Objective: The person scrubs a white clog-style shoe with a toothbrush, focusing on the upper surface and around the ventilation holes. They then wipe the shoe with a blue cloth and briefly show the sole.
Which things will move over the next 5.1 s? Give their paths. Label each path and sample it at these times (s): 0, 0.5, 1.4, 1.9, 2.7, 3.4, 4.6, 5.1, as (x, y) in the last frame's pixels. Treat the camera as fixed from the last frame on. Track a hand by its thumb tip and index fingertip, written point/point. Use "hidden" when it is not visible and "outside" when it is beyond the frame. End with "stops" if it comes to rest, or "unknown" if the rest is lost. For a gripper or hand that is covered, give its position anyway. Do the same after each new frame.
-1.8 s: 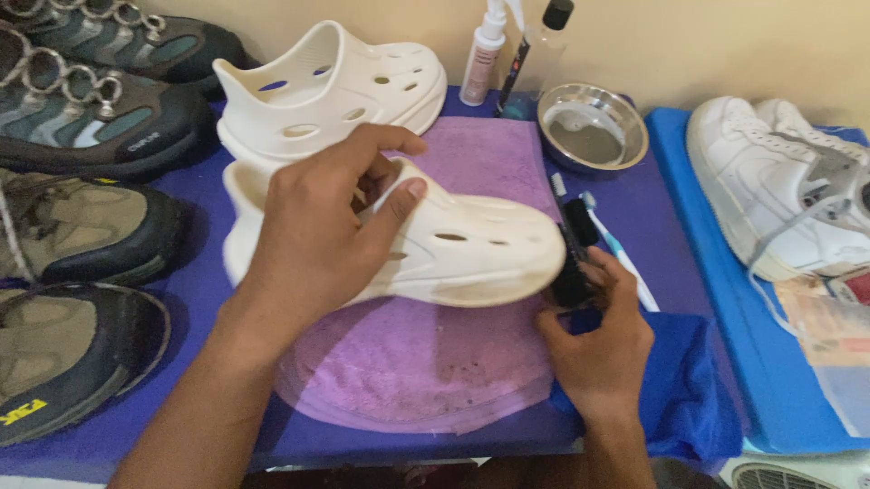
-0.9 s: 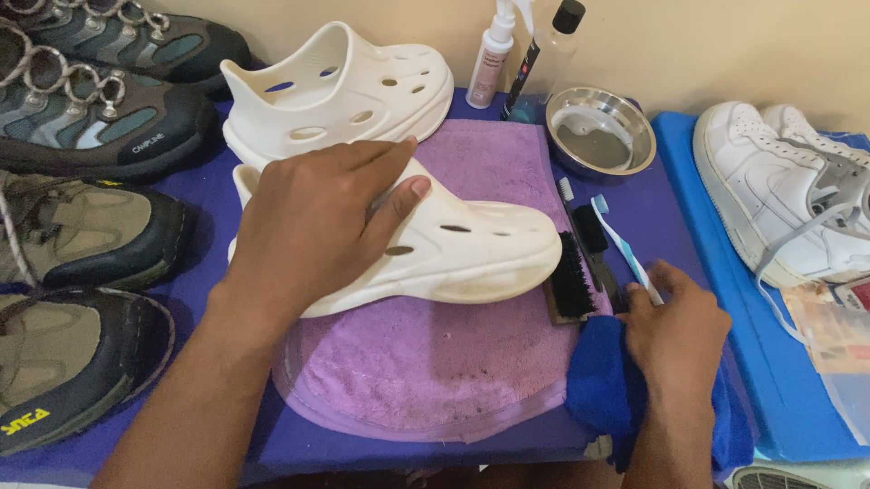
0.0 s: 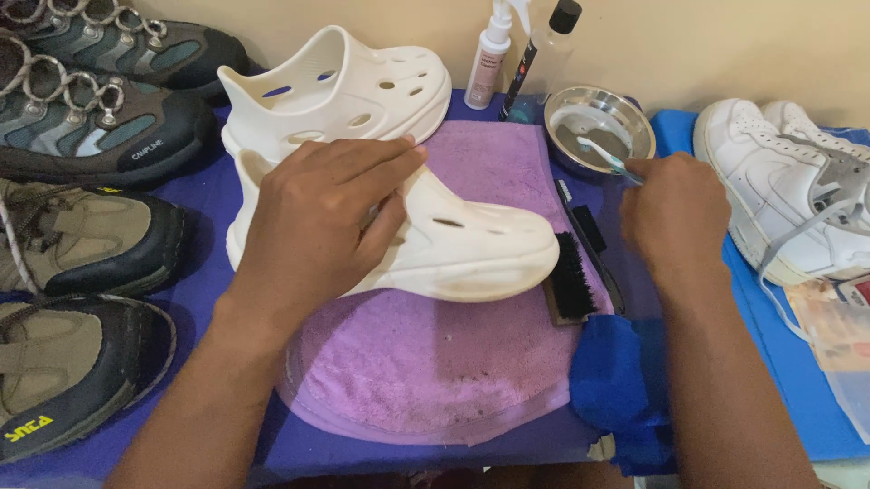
white and blue toothbrush: (631, 174) (633, 193) (610, 188) (605, 206) (614, 217) (554, 179) (569, 211) (548, 225)
left hand: (397, 191)/(423, 155) (397, 195)/(429, 162) (441, 227)/(449, 187) (463, 253)/(462, 193) (469, 194)/(476, 186) (458, 181)/(458, 170) stops
right hand: (643, 194)/(627, 162) (637, 222)/(633, 187) (611, 204)/(611, 185) (598, 213)/(579, 201) (603, 213)/(595, 218) (487, 185)/(544, 181) (495, 214)/(559, 209) (469, 251)/(537, 228)

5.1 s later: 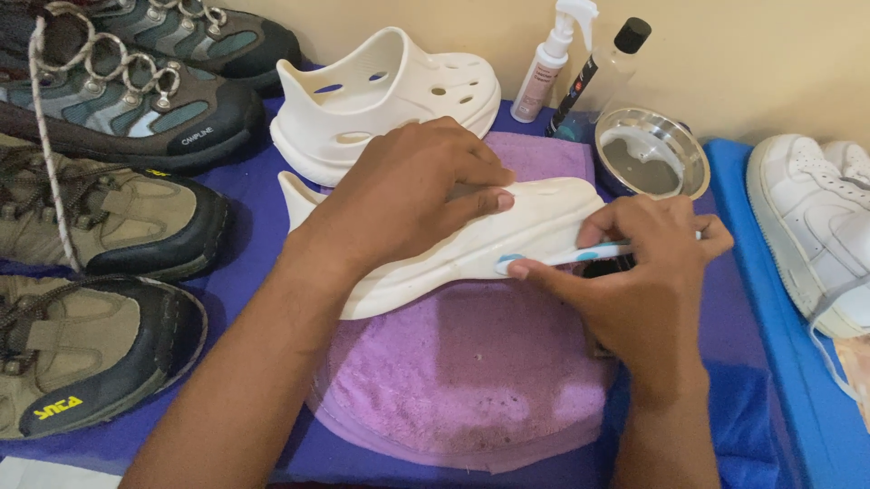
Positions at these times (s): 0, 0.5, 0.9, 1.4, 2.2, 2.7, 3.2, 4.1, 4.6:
white foam clog: (440, 247) (436, 248) (437, 248) (438, 250) (436, 253) (436, 256) (439, 252) (434, 232) (436, 229)
white and blue toothbrush: (600, 253) (643, 243) (622, 247) (652, 240) (645, 241) (620, 239) (645, 262) (645, 236) (655, 237)
left hand: (510, 202)/(514, 188) (510, 204)/(509, 191) (512, 210)/(515, 194) (507, 201)/(516, 197) (507, 202)/(516, 204) (512, 207)/(521, 210) (508, 199)/(516, 199) (505, 213)/(511, 173) (526, 206)/(518, 175)
right hand: (511, 270)/(586, 254) (564, 241)/(630, 238) (543, 245)/(597, 245) (574, 217)/(637, 238) (580, 214)/(636, 242) (550, 225)/(605, 241) (576, 267)/(635, 266) (580, 231)/(621, 236) (580, 235)/(635, 239)

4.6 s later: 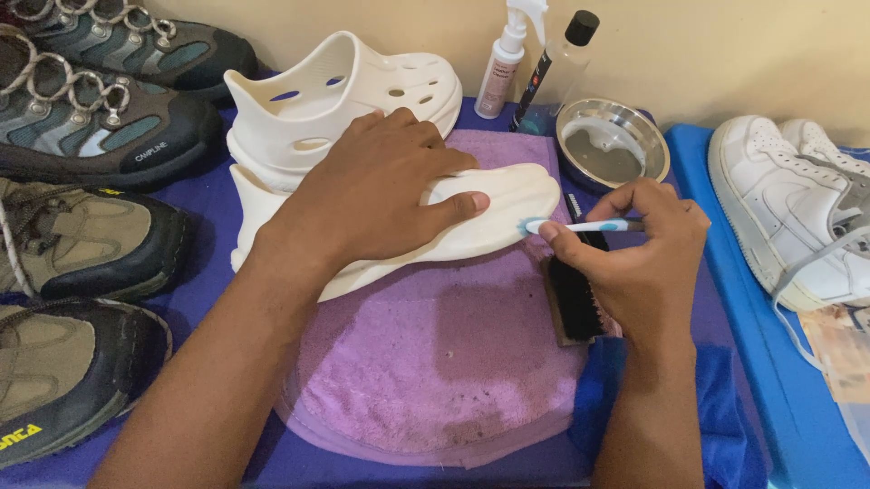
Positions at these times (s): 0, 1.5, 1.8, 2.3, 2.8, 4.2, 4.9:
white foam clog: (397, 231) (393, 243) (396, 249) (396, 249) (394, 246) (393, 242) (392, 235)
white and blue toothbrush: (612, 225) (627, 223) (627, 227) (637, 237) (626, 248) (602, 253) (572, 243)
left hand: (483, 204)/(477, 173) (483, 235)/(481, 193) (483, 296)/(478, 219) (482, 293)/(483, 219) (482, 292)/(479, 223) (490, 269)/(475, 224) (478, 217)/(469, 187)
right hand: (541, 228)/(594, 229) (592, 202)/(617, 225) (595, 215)/(615, 229) (569, 227)/(625, 238) (564, 256)/(621, 242) (537, 278)/(602, 230) (486, 259)/(560, 244)

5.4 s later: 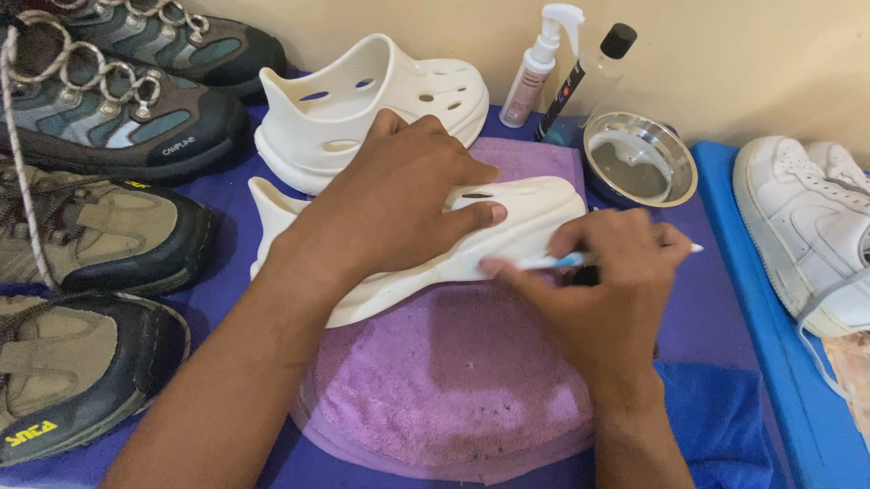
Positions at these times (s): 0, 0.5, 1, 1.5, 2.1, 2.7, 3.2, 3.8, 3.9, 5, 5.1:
white foam clog: (420, 247) (423, 252) (422, 251) (422, 250) (422, 252) (423, 243) (424, 238) (427, 242) (429, 243) (451, 233) (467, 242)
white and blue toothbrush: (582, 258) (614, 253) (566, 258) (563, 247) (527, 259) (547, 260) (600, 250) (532, 266) (614, 251) (632, 246) (646, 247)
left hand: (501, 217)/(489, 206) (500, 215)/(506, 183) (499, 215)/(507, 185) (496, 205)/(505, 182) (496, 203)/(507, 184) (492, 191)/(494, 169) (454, 188)/(476, 156) (462, 193)/(490, 176) (462, 194)/(491, 177) (486, 192)/(498, 149) (500, 194)/(516, 148)
right hand: (484, 267)/(561, 259) (516, 229)/(596, 238) (455, 262)/(539, 261) (445, 252)/(525, 245) (417, 269)/(488, 266) (439, 266)/(507, 264) (516, 225)/(574, 242) (441, 260)/(500, 261) (532, 219)/(581, 236) (579, 210)/(613, 230) (598, 209)/(634, 233)

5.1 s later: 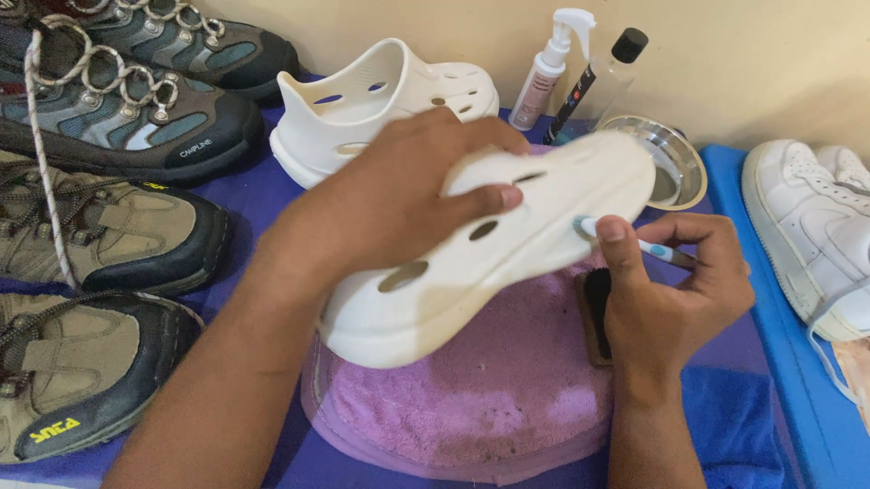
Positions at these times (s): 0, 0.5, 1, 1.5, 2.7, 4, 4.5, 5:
white foam clog: (481, 244) (466, 260) (461, 252) stops
white and blue toothbrush: (658, 251) (604, 259) (571, 267) (580, 267) (677, 226) (652, 206) (652, 208) (647, 225)
left hand: (516, 199)/(531, 153) (495, 199)/(513, 167) (510, 204)/(507, 164) (512, 210)/(512, 165) stops
right hand: (610, 214)/(646, 238) (525, 243)/(579, 255) (490, 268)/(546, 270) (500, 255)/(553, 265) (665, 233)/(684, 193) (643, 246)/(649, 220) (642, 224)/(665, 216) (638, 235)/(648, 237)

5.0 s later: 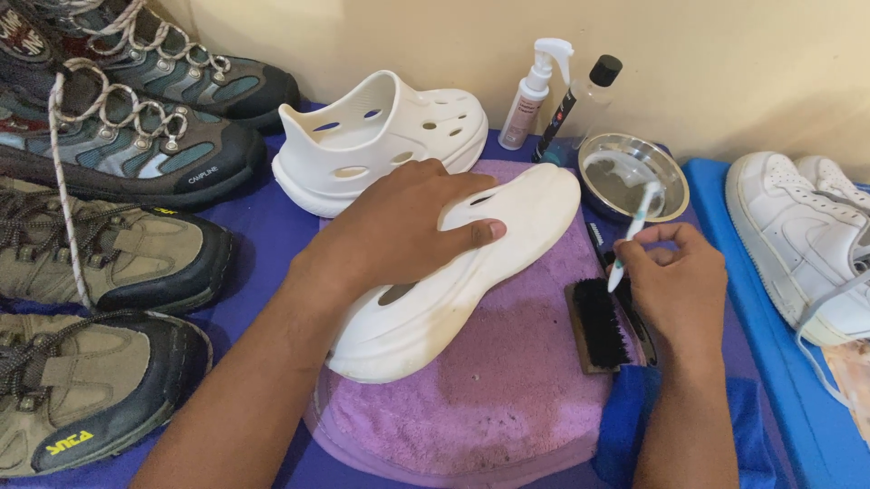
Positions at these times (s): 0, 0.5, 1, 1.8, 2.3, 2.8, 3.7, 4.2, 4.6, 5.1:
white and blue toothbrush: (631, 235) (633, 213) (638, 185) (561, 266) (543, 283) (574, 261) (543, 270) (533, 275) (539, 286) (559, 278)
left hand: (500, 229)/(498, 183) (500, 232)/(499, 185) (496, 232)/(494, 180) (497, 231)/(491, 177) (495, 227)/(491, 173) (497, 227)/(494, 171) (496, 234)/(515, 210) (497, 240)/(516, 209) (502, 239)/(519, 212) (506, 240)/(525, 221)
right hand: (623, 245)/(633, 246) (629, 229)/(651, 228) (637, 228)/(640, 209) (513, 279)/(561, 267) (498, 274)/(543, 277) (533, 267)/(543, 271) (472, 299)/(541, 257) (461, 297)/(532, 256) (454, 329)/(517, 275) (481, 294)/(545, 261)

